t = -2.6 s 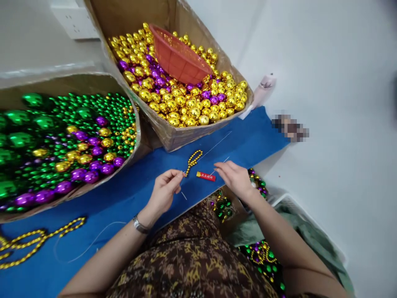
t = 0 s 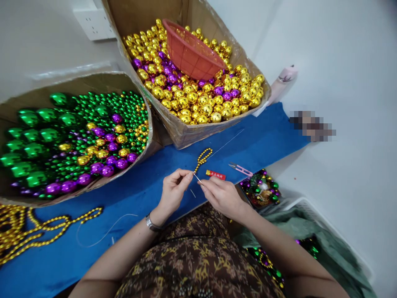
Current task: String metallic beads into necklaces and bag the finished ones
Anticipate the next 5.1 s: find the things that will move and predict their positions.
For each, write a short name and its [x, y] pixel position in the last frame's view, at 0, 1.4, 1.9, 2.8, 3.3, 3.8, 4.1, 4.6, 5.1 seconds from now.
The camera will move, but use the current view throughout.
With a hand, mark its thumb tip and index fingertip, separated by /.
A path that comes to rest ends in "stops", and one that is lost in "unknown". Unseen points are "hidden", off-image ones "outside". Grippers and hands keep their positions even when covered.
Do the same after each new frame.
long beading needle: [199, 180] outside hidden [141, 134] [150, 147] [151, 158] [146, 167] [144, 171] [148, 172]
short gold bead strand: [202, 157] [217, 142] [215, 145] stops
thin white thread: [194, 173] [183, 151] [175, 163] [155, 186] [162, 185] [165, 191] [163, 195] stops
small green bead: hidden hidden hidden hidden hidden hidden [109, 157] [112, 162] [111, 165]
left hand: [192, 175]/[194, 175] [181, 156]/[180, 160] [175, 172]/[174, 175] [125, 160]/[124, 163] [137, 147]/[138, 149] [121, 144]/[123, 140] [104, 154]/[110, 151] [103, 155]/[114, 157] [102, 158]/[116, 163]
right hand: [203, 186]/[198, 183] outside/[234, 31] [144, 23]/[151, 53] [154, 149]/[155, 152] [160, 158]/[160, 160] [163, 168]/[161, 168] [161, 174]/[158, 174] [161, 177]/[157, 177] [163, 179]/[159, 176]

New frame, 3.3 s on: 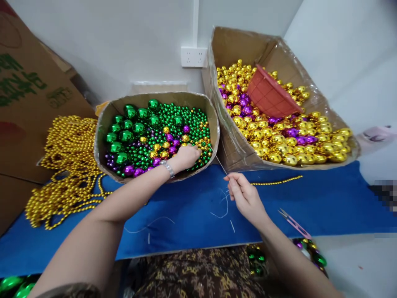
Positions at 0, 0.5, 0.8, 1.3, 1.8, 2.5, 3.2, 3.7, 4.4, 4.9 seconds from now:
long beading needle: [221, 165] [218, 176] [211, 182] [208, 184] [207, 186] [208, 189] [212, 183] [208, 182] stops
thin white thread: [225, 207] [225, 215] [221, 218] stops
small green bead: hidden hidden [189, 162] [186, 166] [185, 169] [187, 171] [208, 178] [217, 192] stops
large gold bead: hidden hidden hidden hidden hidden hidden hidden [183, 153] [187, 168] [181, 171]
left hand: [196, 156]/[198, 159] [195, 153]/[198, 150] [187, 159]/[190, 157] [183, 158]/[188, 163] [183, 161]/[187, 168] [184, 162]/[190, 169] [192, 168]/[193, 162] [186, 157]/[186, 150] [183, 165]/[188, 159] [175, 161]/[186, 163]
right hand: [231, 180]/[225, 180] [230, 190]/[224, 188] [225, 196]/[219, 193] [223, 198]/[217, 195] [223, 200]/[216, 194] [223, 201]/[217, 195] [225, 199]/[219, 194] [223, 199]/[217, 195] [222, 202]/[216, 197] [225, 200]/[219, 195]

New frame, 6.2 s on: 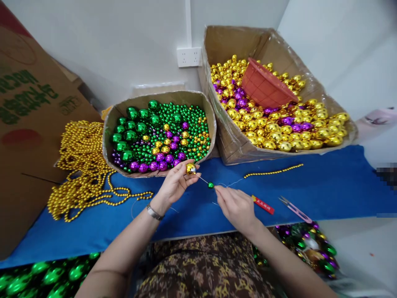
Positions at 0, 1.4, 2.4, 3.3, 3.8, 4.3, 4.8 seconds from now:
long beading needle: [204, 180] [215, 185] [266, 180] [241, 176] [219, 173] [210, 177] [210, 177]
thin white thread: [233, 183] [229, 200] [258, 190] [247, 194] [228, 202] [243, 184] [243, 184]
small green bead: [211, 185] [227, 193] [275, 187] [252, 188] [230, 185] [222, 186] [223, 187]
large gold bead: [190, 169] [194, 176] [257, 230] hidden hidden hidden hidden
large gold bead: hidden hidden hidden hidden [190, 144] [189, 162] [189, 163]
left hand: [187, 164]/[193, 161] [189, 166]/[197, 166] [264, 222]/[264, 224] [181, 149]/[182, 146] [191, 144]/[193, 139] [183, 158]/[189, 155] [184, 160]/[189, 157]
right hand: [218, 191]/[215, 187] [236, 199]/[230, 195] [301, 207]/[288, 197] [259, 196]/[253, 191] [236, 191]/[231, 189] [229, 193]/[224, 190] [230, 194]/[224, 190]

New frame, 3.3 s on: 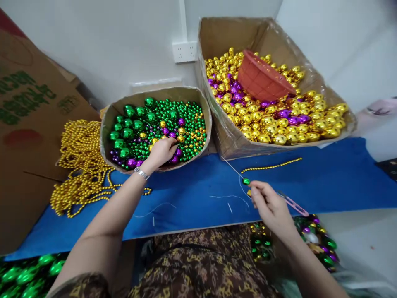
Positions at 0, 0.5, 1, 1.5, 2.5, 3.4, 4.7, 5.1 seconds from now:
long beading needle: [235, 170] [213, 167] [204, 172] [204, 172] [204, 180] stops
thin white thread: [241, 187] [222, 196] [237, 177] [237, 178] [237, 181] stops
small green bead: [246, 181] [223, 178] [216, 180] [217, 181] [212, 186] stops
large gold bead: hidden [185, 140] [183, 157] [183, 158] [190, 170] stops
left hand: [176, 145]/[177, 142] [185, 139]/[188, 135] [178, 154]/[183, 151] [178, 156]/[183, 153] [192, 174]/[191, 163] stops
right hand: [252, 189]/[247, 185] [229, 185]/[225, 183] [223, 186]/[218, 184] [224, 188]/[219, 184] [216, 189]/[213, 190] [218, 189]/[214, 191] [219, 192]/[214, 192] [219, 193]/[214, 193]

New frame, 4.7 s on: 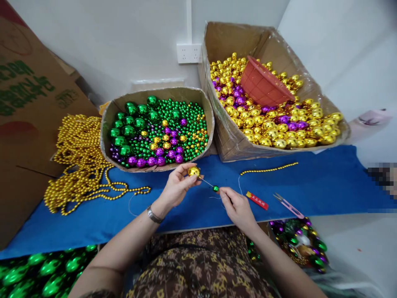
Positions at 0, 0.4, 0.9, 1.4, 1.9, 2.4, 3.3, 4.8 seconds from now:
long beading needle: [207, 183] [207, 183] [206, 184] [206, 184] [206, 184] [206, 184] [206, 182] [201, 173]
large gold bead: [194, 173] [193, 173] [193, 174] [193, 175] [193, 174] [192, 175] [197, 174] [207, 179]
left hand: [197, 176]/[195, 165] [196, 176]/[195, 165] [196, 176]/[197, 164] [197, 178]/[197, 166] [196, 178]/[197, 165] [197, 178]/[195, 165] [201, 180]/[200, 163] [144, 139]/[147, 138]

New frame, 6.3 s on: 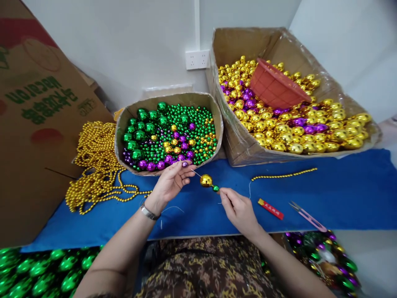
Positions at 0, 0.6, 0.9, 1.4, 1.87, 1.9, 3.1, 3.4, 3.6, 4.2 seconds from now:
long beading needle: [201, 176] [208, 192] [210, 190] [207, 185] [204, 182] [205, 181] [201, 180] [204, 184] [206, 186] [208, 188]
thin white thread: [250, 189] [250, 192] [249, 189] [251, 193] [246, 186] [246, 186] [240, 187] stops
small green bead: [216, 189] [218, 197] [221, 196] hidden hidden hidden hidden hidden hidden hidden
large gold bead: [206, 180] [211, 193] [216, 193] [216, 198] [216, 203] stops
small purple bead: [185, 164] [204, 190] [204, 187] [210, 196] [217, 208] stops
large green bead: hidden hidden hidden hidden hidden hidden [180, 162] [185, 169] [193, 175] [194, 179]
left hand: [183, 161]/[188, 163] [204, 186]/[203, 186] [204, 185]/[203, 186] [202, 178]/[201, 180] [164, 157]/[161, 151] [158, 154]/[154, 148] [176, 160]/[179, 151] [188, 175]/[184, 155] [195, 183]/[189, 158] [197, 189]/[190, 162]
right hand: [222, 194]/[217, 193] [224, 199]/[219, 199] [228, 193]/[223, 190] [217, 190]/[210, 186] [218, 193]/[212, 191] [219, 193]/[212, 190] [219, 198]/[213, 194] stops

